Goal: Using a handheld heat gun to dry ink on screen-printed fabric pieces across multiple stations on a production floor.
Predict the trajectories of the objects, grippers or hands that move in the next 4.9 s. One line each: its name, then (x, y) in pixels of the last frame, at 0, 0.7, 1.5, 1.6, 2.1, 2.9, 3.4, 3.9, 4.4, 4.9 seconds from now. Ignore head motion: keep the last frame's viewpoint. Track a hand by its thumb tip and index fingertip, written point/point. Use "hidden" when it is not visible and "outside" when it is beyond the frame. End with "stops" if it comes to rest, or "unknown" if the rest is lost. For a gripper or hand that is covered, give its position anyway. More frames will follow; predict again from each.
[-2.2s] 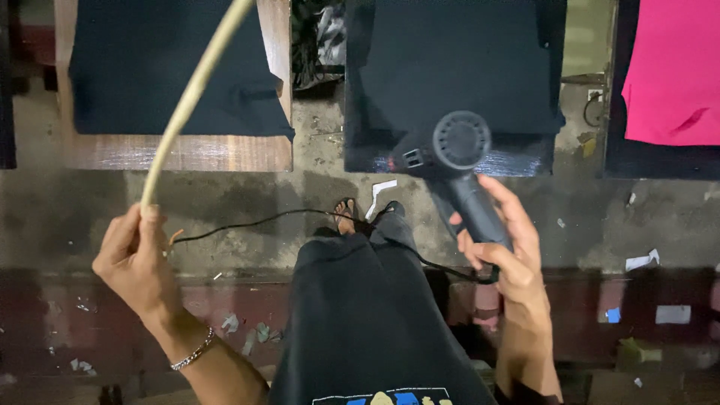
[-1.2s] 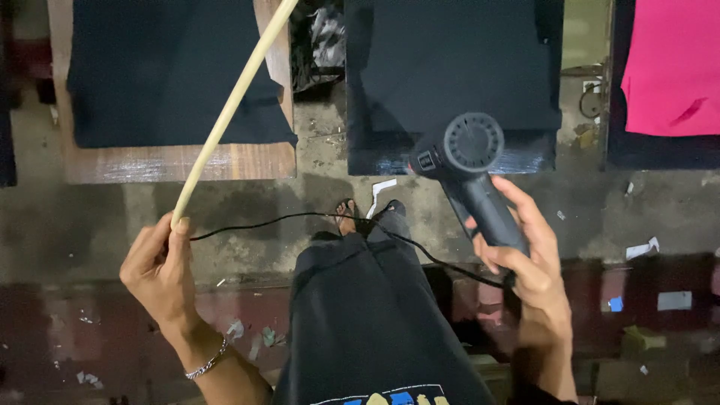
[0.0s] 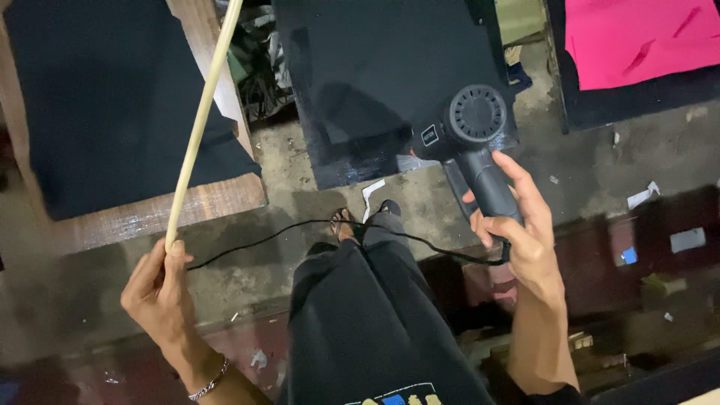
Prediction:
black heat gun: (470, 137) (495, 134) (524, 129) (527, 133) (541, 128) (558, 129) (493, 150) (300, 195) (93, 240) (69, 254)
cream extension cord with socket: (200, 121) (201, 109) (209, 106) (207, 107) (208, 105) (202, 107) (189, 142) (152, 154) outside outside
black power cord: (338, 220) (354, 215) (365, 216) (366, 217) (368, 219) (377, 222) (355, 232) (225, 263) (40, 326) (8, 322)
left hand: (177, 243)/(179, 239) (182, 235)/(183, 231) (185, 234)/(187, 230) (184, 234)/(183, 227) (185, 235)/(186, 230) (183, 239)/(179, 228) (173, 256)/(172, 246) (80, 296)/(83, 297) outside outside
right hand: (492, 223)/(495, 155) (509, 222)/(519, 154) (528, 218)/(545, 152) (534, 222)/(548, 156) (539, 214)/(559, 155) (561, 213)/(580, 154) (512, 234)/(520, 169) (344, 269)/(331, 195) (122, 325)/(130, 244) (81, 350)/(97, 262)

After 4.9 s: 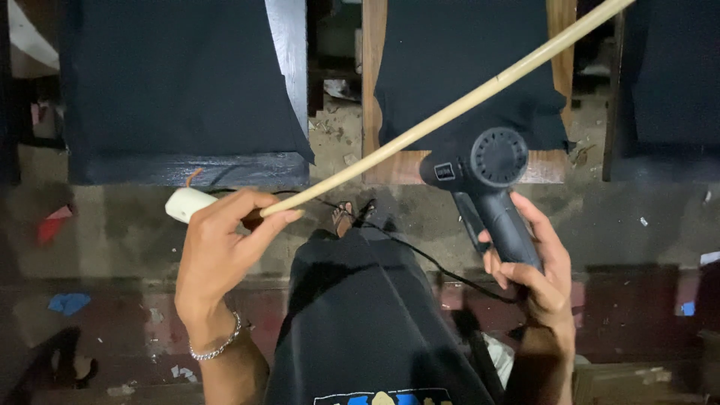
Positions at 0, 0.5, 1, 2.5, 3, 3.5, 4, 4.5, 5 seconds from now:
black heat gun: (486, 180) (468, 176) (489, 174) (557, 178) (545, 176) (563, 182) (581, 187) (615, 187) (614, 204)
cream extension cord with socket: (405, 139) (427, 150) (434, 151) (414, 143) (413, 143) (417, 141) (445, 145) (471, 177) (464, 162)
black power cord: (377, 228) (372, 226) (375, 226) (408, 220) (411, 221) (420, 221) (434, 221) (449, 221) (405, 235)
left hand: (294, 211)/(284, 213) (305, 222)/(297, 223) (304, 227)/(295, 229) (309, 221)/(300, 221) (311, 221)/(299, 226) (319, 219)/(310, 221) (341, 229)/(328, 231) (329, 295)/(323, 279) (288, 321)/(297, 281)
right hand: (499, 269)/(511, 193) (484, 262)/(495, 188) (504, 265)/(517, 193) (541, 265)/(572, 202) (539, 264)/(565, 200) (557, 268)/(585, 206) (576, 270)/(603, 213) (608, 271)/(636, 212) (630, 305)/(643, 239)

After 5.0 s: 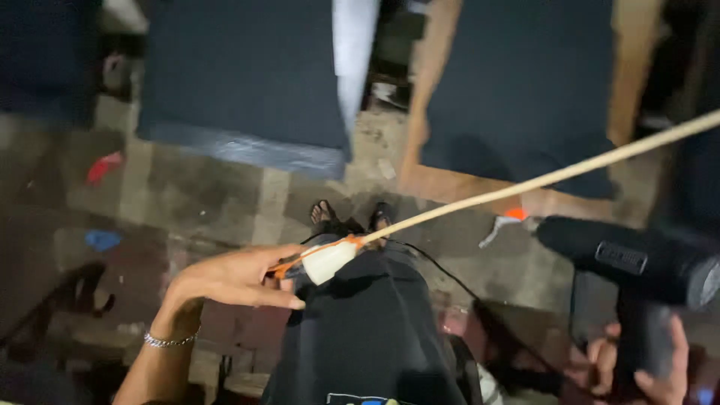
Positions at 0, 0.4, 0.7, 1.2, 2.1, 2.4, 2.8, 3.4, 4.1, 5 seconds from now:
black heat gun: (641, 270) (385, 218) (252, 169) (178, 146) (231, 175) (219, 171) (234, 173) (281, 181) (316, 190) (140, 184)
cream extension cord with socket: (495, 196) (340, 162) (193, 56) (81, 30) (87, 30) (133, 42) (152, 35) (180, 44) (193, 53) outside
black power cord: (422, 253) (74, 248) outside outside outside outside outside outside outside outside
left hand: (296, 308)/(312, 273) (92, 270)/(75, 268) outside outside outside outside outside outside outside outside
right hand: (636, 375)/(665, 312) (397, 301)/(418, 232) (247, 251)/(276, 190) (161, 232)/(204, 169) (197, 257)/(249, 204) (185, 252)/(240, 199) (198, 255)/(251, 203) (240, 258)/(295, 214) (281, 262)/(326, 222) (81, 288)/(170, 222)

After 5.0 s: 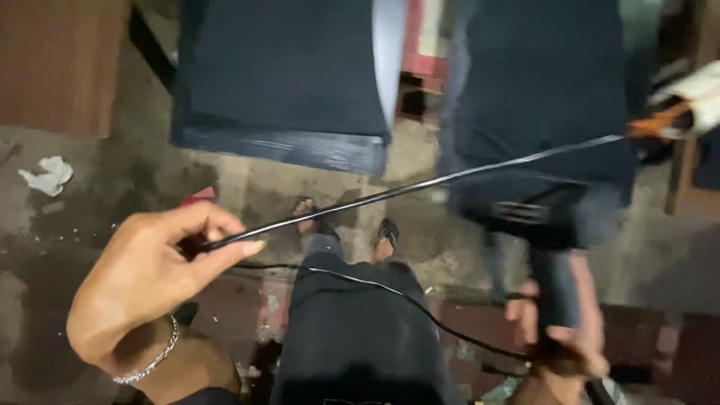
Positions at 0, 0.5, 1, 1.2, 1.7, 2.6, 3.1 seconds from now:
black heat gun: (546, 225) (256, 145) (209, 147) (227, 140) (206, 147) (377, 174) (405, 178)
black power cord: (248, 234) (35, 168) outside outside outside outside outside
left hand: (246, 248)/(235, 242) (43, 183)/(38, 185) outside outside outside outside outside
right hand: (551, 332)/(572, 259) (266, 232)/(286, 164) (203, 234)/(235, 159) (212, 234)/(250, 161) (196, 235)/(234, 163) (330, 256)/(387, 204) (354, 252)/(411, 208)

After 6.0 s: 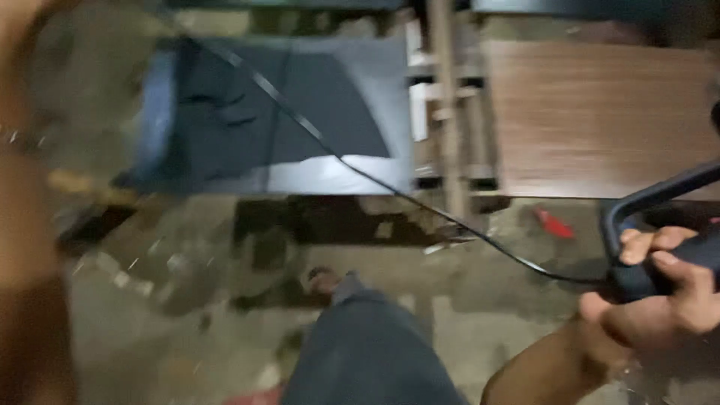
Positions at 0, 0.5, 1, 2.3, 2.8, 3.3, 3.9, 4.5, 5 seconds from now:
black heat gun: (681, 247) (259, 160) (120, 82) (123, 46) (119, 28) (103, 86) (105, 97) (86, 123) (75, 148)
right hand: (665, 261)/(696, 237) (235, 242)/(263, 221) (96, 127)/(133, 96) (66, 65)/(123, 61) (61, 46)/(119, 44) (36, 94)/(101, 103) (32, 106)/(98, 118) (9, 130)/(79, 144) (1, 150)/(67, 167)

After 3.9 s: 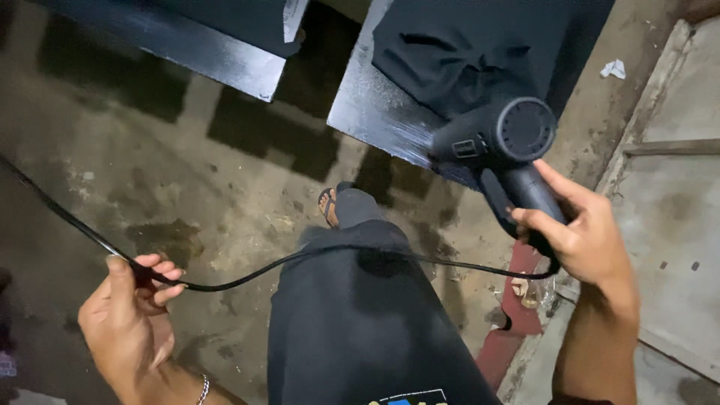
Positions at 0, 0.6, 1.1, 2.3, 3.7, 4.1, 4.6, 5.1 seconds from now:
black heat gun: (510, 151) (539, 176) (572, 188) (417, 126) outside outside outside (195, 32)
black power cord: (191, 287) (193, 269) (180, 271) (143, 305) outside outside outside outside
left hand: (114, 255)/(157, 260) (151, 245)/(149, 233) (103, 234)/(137, 230) (65, 258)/(61, 236) outside outside outside outside
right hand: (520, 218)/(533, 164) (548, 240)/(562, 186) (568, 250)/(587, 200) (442, 183)/(442, 126) (39, 3)/outside (91, 30)/outside outside (205, 98)/(225, 41)

